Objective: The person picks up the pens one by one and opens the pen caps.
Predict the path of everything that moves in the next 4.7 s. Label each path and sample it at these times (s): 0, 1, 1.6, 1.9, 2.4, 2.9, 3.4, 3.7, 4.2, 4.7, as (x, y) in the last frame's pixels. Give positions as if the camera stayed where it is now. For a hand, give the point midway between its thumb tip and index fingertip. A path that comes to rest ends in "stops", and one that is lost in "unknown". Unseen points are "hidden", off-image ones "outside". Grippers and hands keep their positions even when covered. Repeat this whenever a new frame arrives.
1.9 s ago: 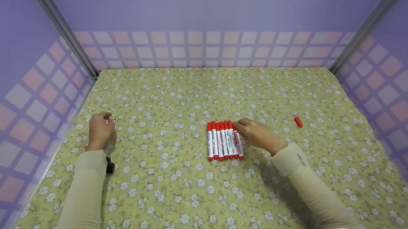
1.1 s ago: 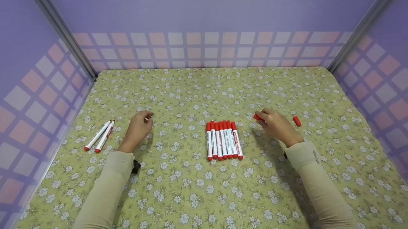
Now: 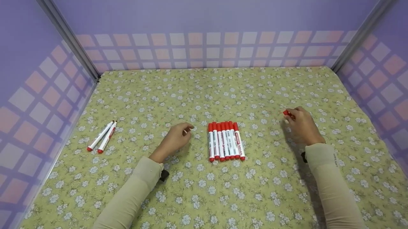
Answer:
red pen cap: (286, 113) (304, 115) (305, 119) (304, 120) (303, 122) stops
white marker with red end: (212, 144) (212, 144) (212, 144) (212, 144) (212, 144) (211, 144) (209, 144) (207, 144) (205, 143) (203, 138)
left hand: (192, 128) (203, 134) (205, 134) (208, 134) (212, 135) (211, 134) (210, 134) (209, 135) (206, 133) (205, 128)
right hand: (282, 112) (300, 113) (302, 117) (302, 118) (302, 119) (301, 118) (303, 119) (303, 118) (301, 115) (293, 111)

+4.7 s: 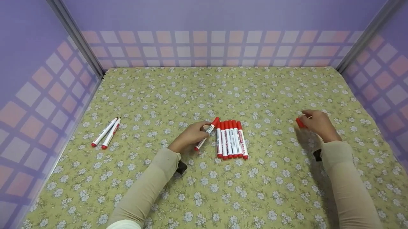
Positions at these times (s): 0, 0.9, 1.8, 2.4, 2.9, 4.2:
white marker with red end: (206, 136) (214, 128) (225, 133) stops
red pen cap: (215, 122) (227, 126) (235, 133) stops
left hand: (209, 127) (218, 124) (228, 131) stops
right hand: (297, 111) (266, 113) (234, 129) (229, 134) stops

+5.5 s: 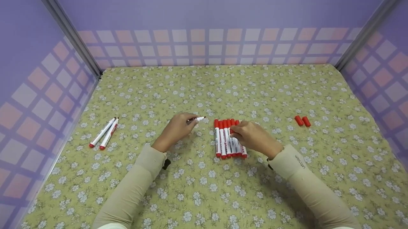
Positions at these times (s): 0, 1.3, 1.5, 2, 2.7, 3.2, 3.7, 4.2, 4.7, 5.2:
white marker with red end: (194, 120) (147, 116) (141, 117) (131, 120) (123, 123) (122, 125) (121, 124) (118, 130) (115, 137) (115, 137)
red pen cap: (231, 132) (232, 134) (231, 134) (232, 135) (232, 135) (232, 135) (233, 135) (236, 134) (246, 129) (260, 121)
left hand: (197, 117) (148, 114) (142, 114) (129, 119) (119, 126) (117, 127) (117, 125) (124, 120) (148, 113) (178, 118)
right hand: (229, 134) (229, 135) (228, 136) (228, 136) (230, 137) (231, 137) (230, 137) (231, 134) (240, 128) (254, 120)

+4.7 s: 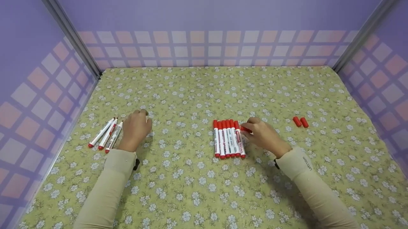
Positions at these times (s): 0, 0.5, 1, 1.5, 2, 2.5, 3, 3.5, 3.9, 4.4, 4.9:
red pen cap: (245, 129) (259, 122) (272, 117) (288, 115) (299, 115) (307, 117) (306, 118) (305, 119) (305, 120) (305, 122) hidden
left hand: (147, 114) (177, 119) (198, 124) (211, 129) (215, 129) (215, 128) (214, 128) (215, 133) (214, 132) (215, 130) (212, 128)
right hand: (238, 128) (252, 121) (267, 116) (282, 113) (295, 111) (302, 114) (303, 117) (300, 120) (300, 120) (302, 116) (298, 108)

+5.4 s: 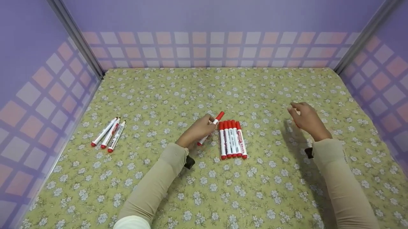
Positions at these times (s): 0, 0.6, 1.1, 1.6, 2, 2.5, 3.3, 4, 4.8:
white marker with red end: (208, 131) (218, 123) (227, 124) (229, 128) (230, 130) (229, 131) (228, 129) (207, 126) (167, 121)
red pen cap: (221, 116) (230, 118) (236, 122) (234, 128) (234, 129) (233, 130) (236, 129) stops
left hand: (214, 121) (221, 119) (228, 122) (230, 126) (230, 128) (229, 130) (228, 127) (209, 126) (172, 117)
right hand: (286, 103) (256, 109) (237, 120) (230, 127) (231, 129) (232, 129) stops

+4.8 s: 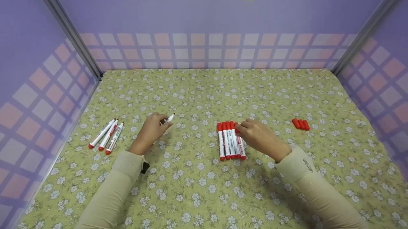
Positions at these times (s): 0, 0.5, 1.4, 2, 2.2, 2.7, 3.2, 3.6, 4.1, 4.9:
white marker with red end: (166, 122) (144, 126) (129, 123) (125, 126) (125, 127) (123, 133) stops
red pen cap: (237, 130) (236, 131) (236, 133) (236, 133) (236, 133) (237, 133) (237, 132) (245, 127) (263, 119) (291, 113)
left hand: (170, 119) (147, 119) (127, 128) (124, 130) (123, 131) (124, 131) (123, 129) (134, 125) (160, 124) (202, 128)
right hand: (234, 130) (234, 131) (234, 132) (234, 132) (233, 132) (234, 133) (234, 132) (242, 126) (259, 119) (286, 111)

